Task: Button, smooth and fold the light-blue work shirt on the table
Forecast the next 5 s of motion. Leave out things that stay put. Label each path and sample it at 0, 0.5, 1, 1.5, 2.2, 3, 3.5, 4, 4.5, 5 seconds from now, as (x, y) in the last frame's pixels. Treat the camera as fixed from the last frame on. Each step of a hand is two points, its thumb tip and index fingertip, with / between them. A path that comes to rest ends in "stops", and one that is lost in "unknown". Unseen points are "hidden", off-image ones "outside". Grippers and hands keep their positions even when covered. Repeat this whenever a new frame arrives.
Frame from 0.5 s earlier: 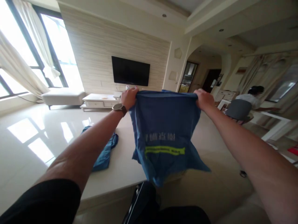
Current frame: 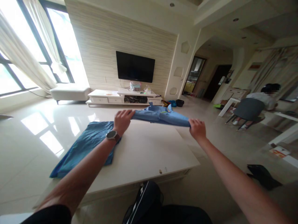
light-blue work shirt with yellow stripe: (161, 116) (151, 151) (150, 153) (150, 151) stops
left hand: (130, 117)/(136, 113) (135, 168)/(137, 162) (123, 172)/(130, 164) (125, 171)/(130, 164) stops
right hand: (191, 125)/(188, 121) (169, 167)/(168, 163) (169, 171)/(165, 160) stops

